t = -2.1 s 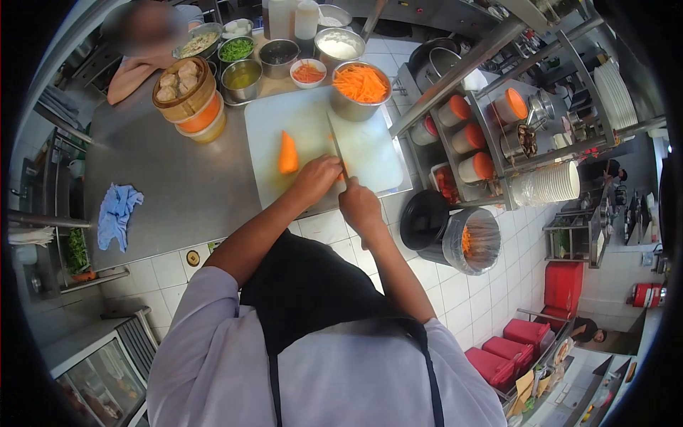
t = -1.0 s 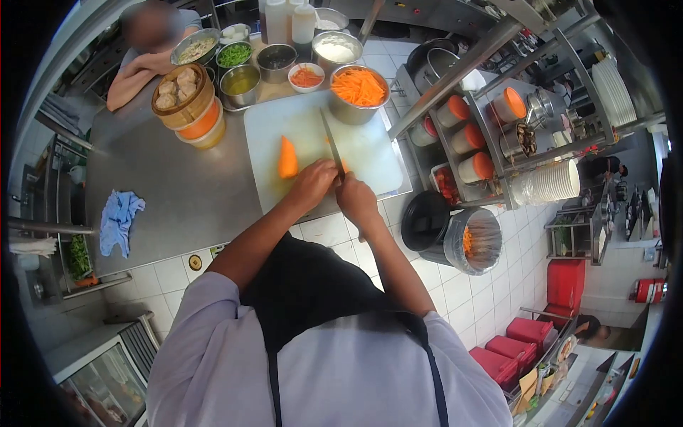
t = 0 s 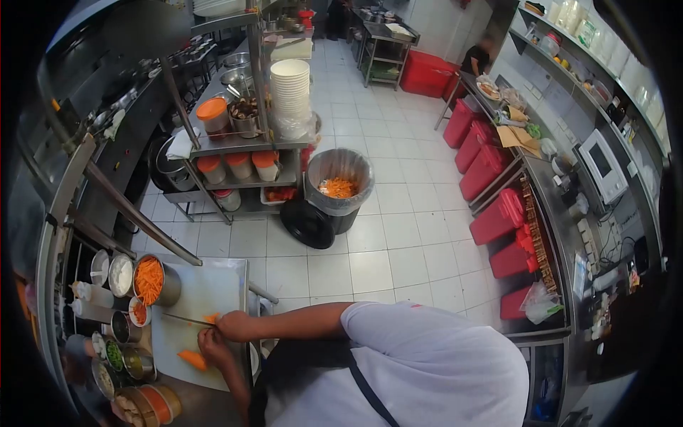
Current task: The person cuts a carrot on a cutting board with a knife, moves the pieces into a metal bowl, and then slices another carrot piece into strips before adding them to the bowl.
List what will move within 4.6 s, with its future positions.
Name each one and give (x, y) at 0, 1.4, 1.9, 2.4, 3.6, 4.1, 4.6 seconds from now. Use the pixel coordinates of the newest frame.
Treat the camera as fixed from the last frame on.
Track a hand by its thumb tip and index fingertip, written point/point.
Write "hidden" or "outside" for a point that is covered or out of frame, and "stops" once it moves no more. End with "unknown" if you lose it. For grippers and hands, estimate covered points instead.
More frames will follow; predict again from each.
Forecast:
chef's knife with yellow handle: (205, 323) (221, 321) (248, 308) (253, 302) (209, 312) (181, 293) (200, 291)
bunch of cut carrot strips: (211, 319) (211, 323) (209, 319) (208, 321) (164, 306) (138, 281) (147, 278)
left hand: (216, 335)/(212, 330) (215, 331)/(214, 317) (201, 334)/(196, 317) (221, 341)/(205, 336) (167, 306)/(157, 302) (147, 294)/(141, 274) (146, 295)/(140, 273)
right hand: (224, 331)/(226, 325) (237, 324)/(232, 320) (276, 305)/(270, 294) (269, 301)/(269, 304) (222, 312)/(219, 311) (185, 294)/(188, 295) (210, 295)/(213, 299)

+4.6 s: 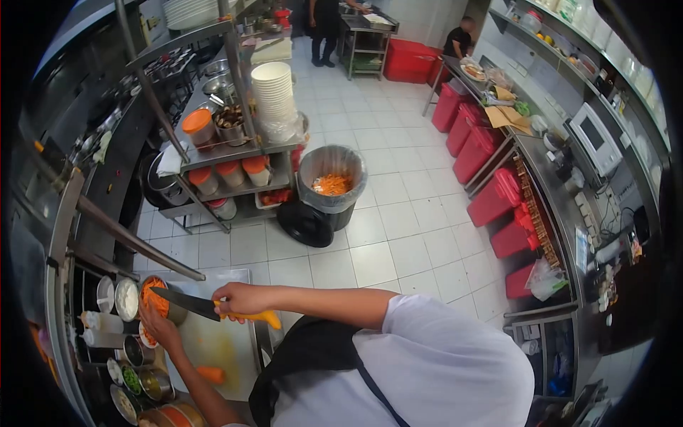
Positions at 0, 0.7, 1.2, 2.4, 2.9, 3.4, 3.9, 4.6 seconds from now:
chef's knife with yellow handle: (207, 309) (278, 308) (268, 328) (250, 334) (243, 336) (240, 338) (242, 341) (218, 339)
tapered peeled carrot piece: (211, 375) (211, 375) (211, 375) (218, 360) (219, 350) (220, 344) (224, 346) (218, 344)
left hand: (154, 317)/(146, 296) (177, 372)/(170, 367) (208, 391)/(199, 389) (227, 363)/(217, 365) (221, 348)/(213, 347) (221, 344)/(213, 341) stops
right hand: (217, 311)/(221, 314) (296, 314)/(288, 308) (282, 335)/(270, 326) (276, 340)/(272, 329) (262, 339)/(262, 332) (264, 342)/(260, 336) (269, 343)/(266, 339) (242, 342)/(239, 338)

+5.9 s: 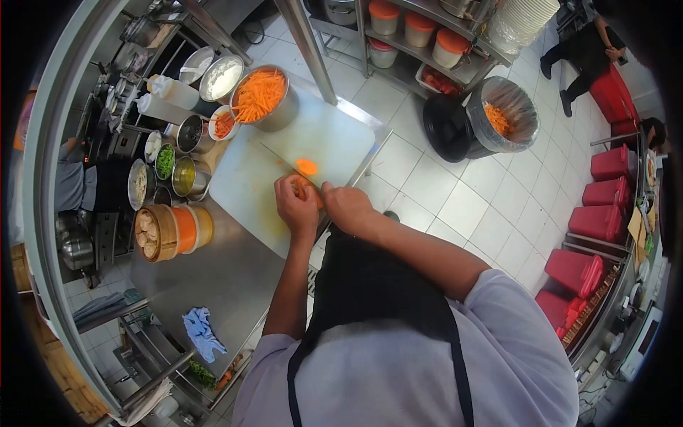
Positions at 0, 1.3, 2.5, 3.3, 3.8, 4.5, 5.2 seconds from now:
chef's knife with yellow handle: (311, 183) (317, 192) (322, 196) (309, 182) (319, 192) (307, 182) (308, 178)
right hand: (333, 201)/(334, 195) (342, 213)/(343, 207) (348, 218)/(347, 211) (332, 202)/(333, 195) (346, 214)/(346, 207) (332, 203)/(333, 198) (336, 200)/(337, 193)

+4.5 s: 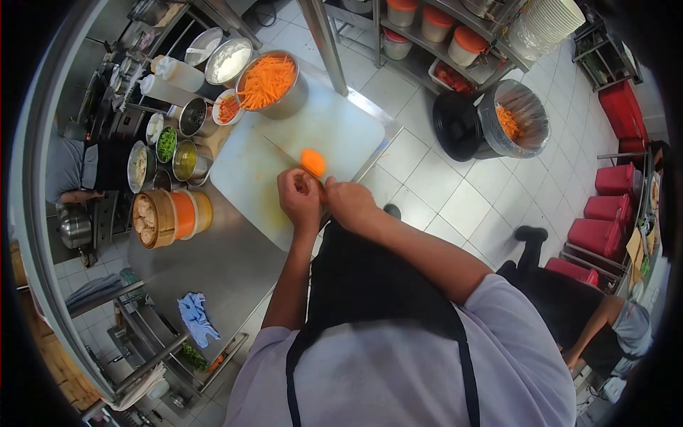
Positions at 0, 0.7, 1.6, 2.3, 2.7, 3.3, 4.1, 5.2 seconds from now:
chef's knife with yellow handle: (312, 175) (313, 172) (322, 179) (329, 190) (320, 182) (314, 177) (317, 181) (319, 184)
right hand: (336, 199)/(338, 193) (341, 196)/(342, 189) (347, 201)/(346, 194) (358, 213)/(357, 207) (347, 204)/(347, 199) (342, 201)/(342, 195) (343, 203)/(345, 197) (346, 205)/(345, 200)

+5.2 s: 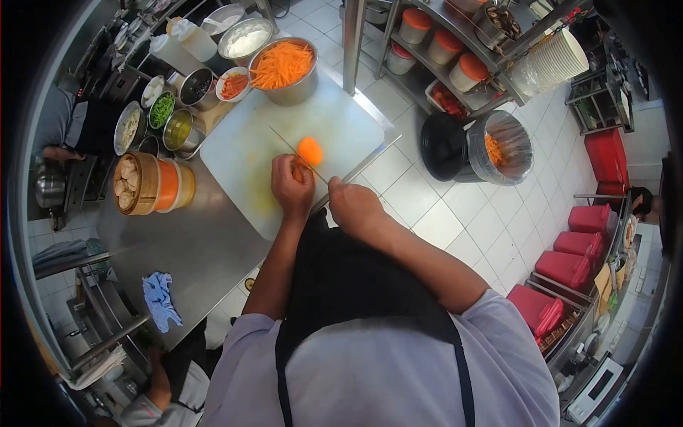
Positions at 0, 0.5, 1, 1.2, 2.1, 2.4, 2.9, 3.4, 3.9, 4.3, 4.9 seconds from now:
left hand: (301, 169)/(295, 159) (303, 169)/(295, 160) (302, 169)/(294, 160) (302, 169)/(295, 161) (302, 169)/(294, 159) (302, 168)/(295, 161) (303, 168)/(296, 160) (302, 171)/(293, 161) (302, 170)/(294, 162) (309, 184)/(295, 169) (309, 187)/(300, 170)
right hand: (340, 199)/(340, 194) (333, 190)/(334, 184) (345, 204)/(345, 197) (341, 202)/(342, 195) (348, 205)/(349, 199) (346, 207)/(347, 203) (330, 190)/(331, 185) (345, 206)/(346, 202) (327, 193)/(330, 188) (330, 192)/(334, 187) (345, 212)/(346, 207)

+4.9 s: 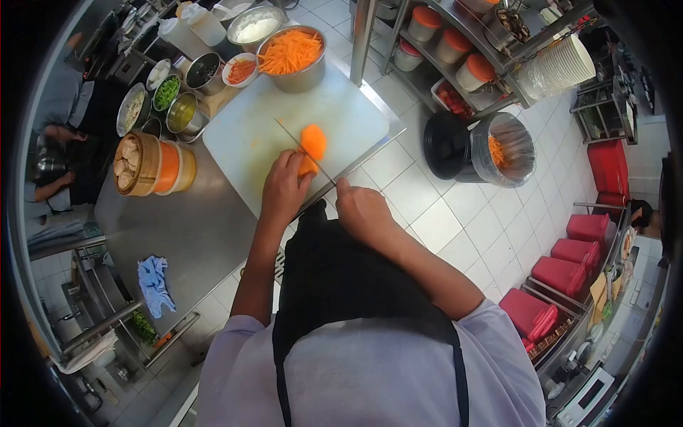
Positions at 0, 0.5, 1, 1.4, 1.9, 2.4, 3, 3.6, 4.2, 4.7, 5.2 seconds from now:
chef's knife with yellow handle: (323, 172) (311, 160) (322, 171) (315, 165) (314, 163) (318, 169) (317, 169) (313, 162) (317, 171) (307, 161) (312, 165)
right hand: (347, 200)/(348, 196) (328, 181)/(331, 179) (347, 199)/(348, 193) (339, 191)/(339, 186) (339, 190)/(340, 184) (340, 194)/(341, 190) (343, 196)/(343, 191) (331, 183)/(333, 178) (339, 199)/(343, 194) (328, 184)/(330, 178) (333, 189)/(334, 183)

